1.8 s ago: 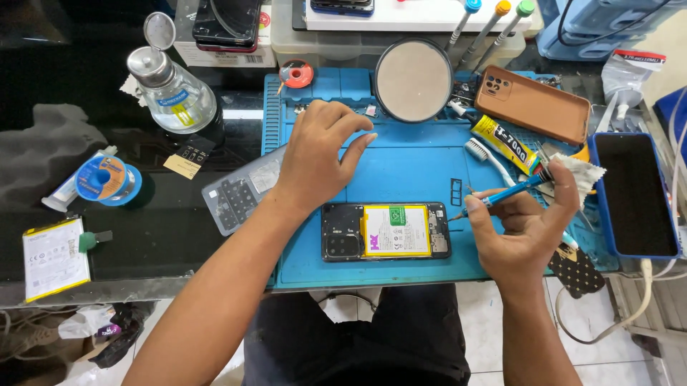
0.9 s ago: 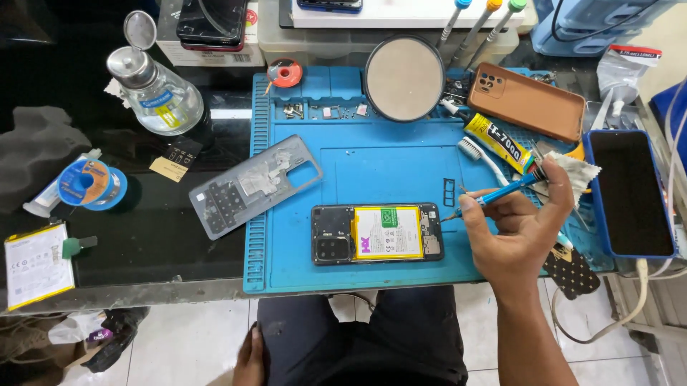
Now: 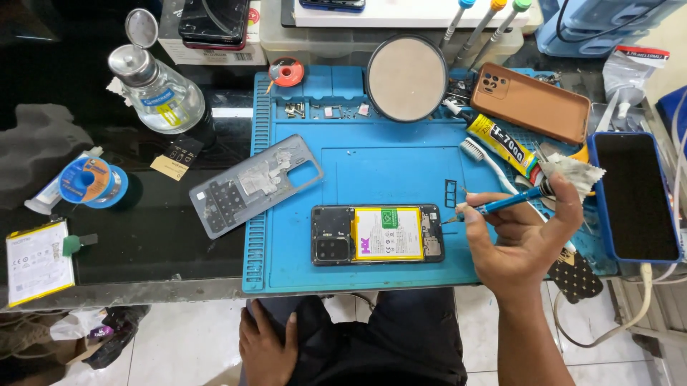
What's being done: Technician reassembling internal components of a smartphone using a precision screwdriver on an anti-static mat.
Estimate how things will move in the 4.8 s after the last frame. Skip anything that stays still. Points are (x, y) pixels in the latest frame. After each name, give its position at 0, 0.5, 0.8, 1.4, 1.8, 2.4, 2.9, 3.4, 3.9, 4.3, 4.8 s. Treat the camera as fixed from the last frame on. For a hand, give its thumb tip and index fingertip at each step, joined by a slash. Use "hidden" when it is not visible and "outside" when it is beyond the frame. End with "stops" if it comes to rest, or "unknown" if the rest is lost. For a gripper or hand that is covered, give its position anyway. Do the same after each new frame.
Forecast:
blue precision screwdriver: (498, 204) (496, 203) (499, 200) (495, 196) (497, 200) (496, 201) (491, 208) (476, 195) stops
left hand: (294, 318)/(252, 301) (294, 317)/(252, 300) (293, 316)/(251, 300) (294, 316)/(252, 299) (293, 316)/(251, 299) (293, 316)/(251, 300) (293, 316)/(251, 299) (295, 317)/(252, 300) (335, 312)/(331, 271) (346, 266)/(331, 210) (346, 265)/(327, 215)
right hand: (469, 209)/(543, 177) (464, 209)/(539, 175) (481, 206)/(546, 170) (475, 203)/(532, 164) (476, 207)/(532, 176) (476, 210)/(533, 177) (466, 214)/(521, 191) (439, 216)/(493, 176) (443, 221)/(492, 172) (453, 224)/(484, 172) (455, 223)/(484, 181)

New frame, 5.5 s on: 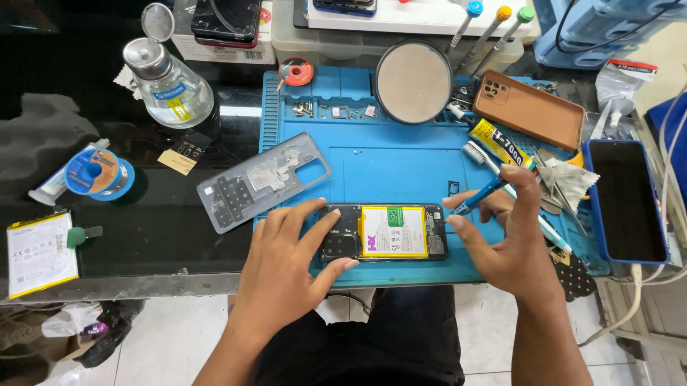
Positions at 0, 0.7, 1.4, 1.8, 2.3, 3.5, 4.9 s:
blue precision screwdriver: (482, 193) (477, 195) (430, 94) (444, 94) (442, 94) (434, 103) (491, 198)
left hand: (351, 262)/(334, 213) (354, 265)/(339, 214) (356, 217)/(357, 184) (335, 154)/(337, 161) (365, 144)/(369, 148) (373, 141)/(380, 143) (351, 124)/(364, 135)
right hand: (455, 221)/(494, 175) (449, 222)/(495, 172) (400, 119)/(461, 39) (416, 112)/(479, 45) (411, 110)/(488, 48) (402, 117)/(486, 56) (461, 208)/(526, 175)

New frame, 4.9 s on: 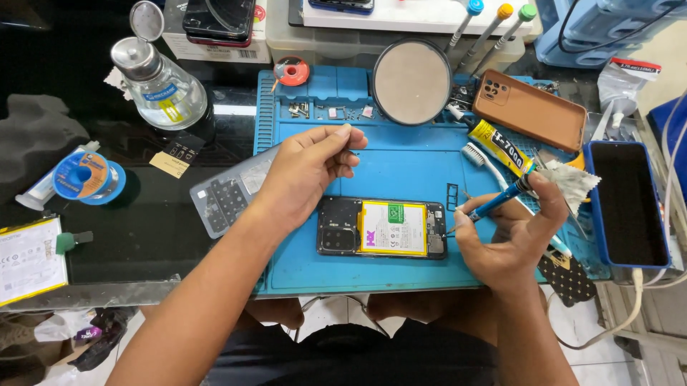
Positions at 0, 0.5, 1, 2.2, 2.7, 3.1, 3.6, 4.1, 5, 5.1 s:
blue precision screwdriver: (491, 205) (485, 208) (486, 208) (487, 210) (483, 208) (485, 209) (487, 210) (483, 207) (403, 118) (396, 121)
left hand: (347, 128)/(361, 139) (345, 127)/(360, 137) (343, 125)/(357, 136) (342, 125)/(356, 136) (341, 124)/(354, 134) (339, 124)/(352, 134) (339, 122)/(352, 134) (338, 123)/(351, 134) (323, 156)/(339, 151) (322, 155)/(340, 147)
right hand: (460, 214)/(527, 183) (460, 232)/(510, 196) (468, 228)/(514, 187) (465, 231)/(510, 193) (462, 230)/(506, 191) (448, 231)/(514, 194) (452, 229)/(517, 194) (458, 230)/(507, 188) (378, 132)/(427, 72) (372, 137)/(417, 74)

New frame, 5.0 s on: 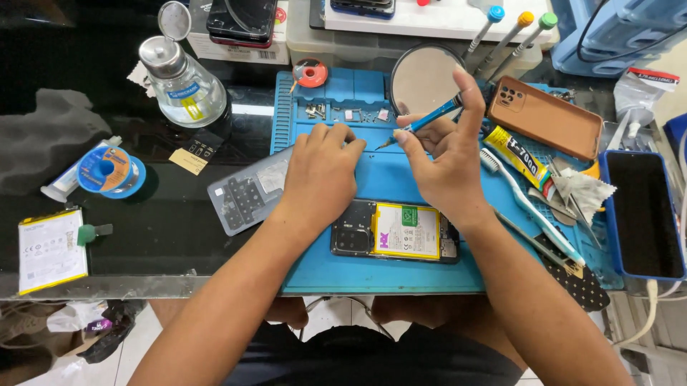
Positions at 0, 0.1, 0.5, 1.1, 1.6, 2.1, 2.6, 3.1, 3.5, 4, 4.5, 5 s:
blue precision screwdriver: (423, 121) (416, 124) (415, 125) (427, 130) (435, 130) (526, 240) (523, 239) (521, 240) (524, 246) (502, 247) (508, 249) (531, 243)
left hand: (339, 157)/(355, 152) (339, 156)/(357, 149) (352, 155)/(368, 140) (376, 165)/(372, 159) stops
right hand: (397, 134)/(450, 77) (391, 139)/(440, 78) (390, 139)/(441, 78) (402, 143)/(458, 84) (412, 141)/(472, 82) (502, 249)/(575, 215) (499, 247)/(566, 214) (499, 247)/(566, 215) (500, 252)/(570, 228) (475, 262)/(527, 235) (481, 261)/(544, 233) (514, 247)/(585, 220)

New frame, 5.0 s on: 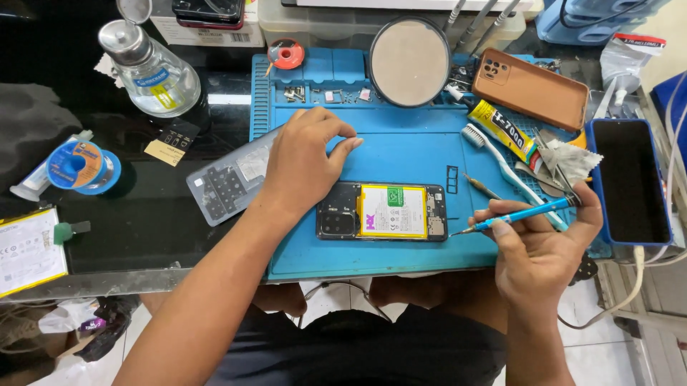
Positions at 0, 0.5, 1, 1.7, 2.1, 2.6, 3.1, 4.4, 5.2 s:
blue precision screwdriver: (516, 216) (508, 215) (509, 214) (507, 214) (488, 213) (492, 211) (494, 213) (487, 210) (484, 217)
left hand: (356, 143)/(351, 140) (356, 142)/(352, 140) (356, 142)/(351, 139) (357, 142)/(351, 139) (357, 141)/(352, 140) (356, 141)/(351, 138) (356, 144)/(348, 142) (370, 153)/(357, 150) (380, 162)/(372, 163)
right hand: (500, 221)/(570, 189) (488, 223)/(550, 190) (488, 222)/(552, 188) (485, 224)/(551, 188) (461, 239)/(508, 194) (455, 233)/(526, 184) (452, 235)/(532, 191) (458, 236)/(507, 188) (447, 237)/(509, 198)

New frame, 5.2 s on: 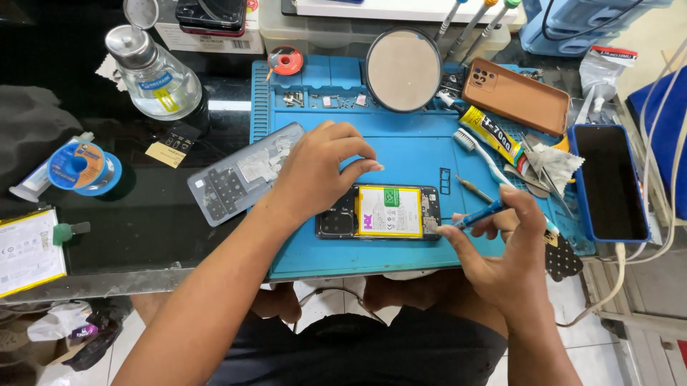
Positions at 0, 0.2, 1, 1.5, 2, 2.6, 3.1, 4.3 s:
blue precision screwdriver: (478, 216) (480, 211) (478, 211) (457, 179) (448, 177) (449, 175) (452, 176) (488, 212)
left hand: (378, 164)/(370, 165) (380, 168)/(366, 167) (382, 178)/(367, 172) (394, 199)/(381, 189) (392, 197)/(380, 186) (393, 197)/(382, 186) (394, 207)/(383, 181) (390, 170)/(377, 170)
right hand: (443, 235)/(500, 197) (455, 234)/(500, 190) (453, 233)/(496, 191) (423, 185)/(531, 154) (421, 180)/(508, 156) (419, 179)/(508, 152) (416, 182)/(507, 154) (453, 216)/(529, 186)

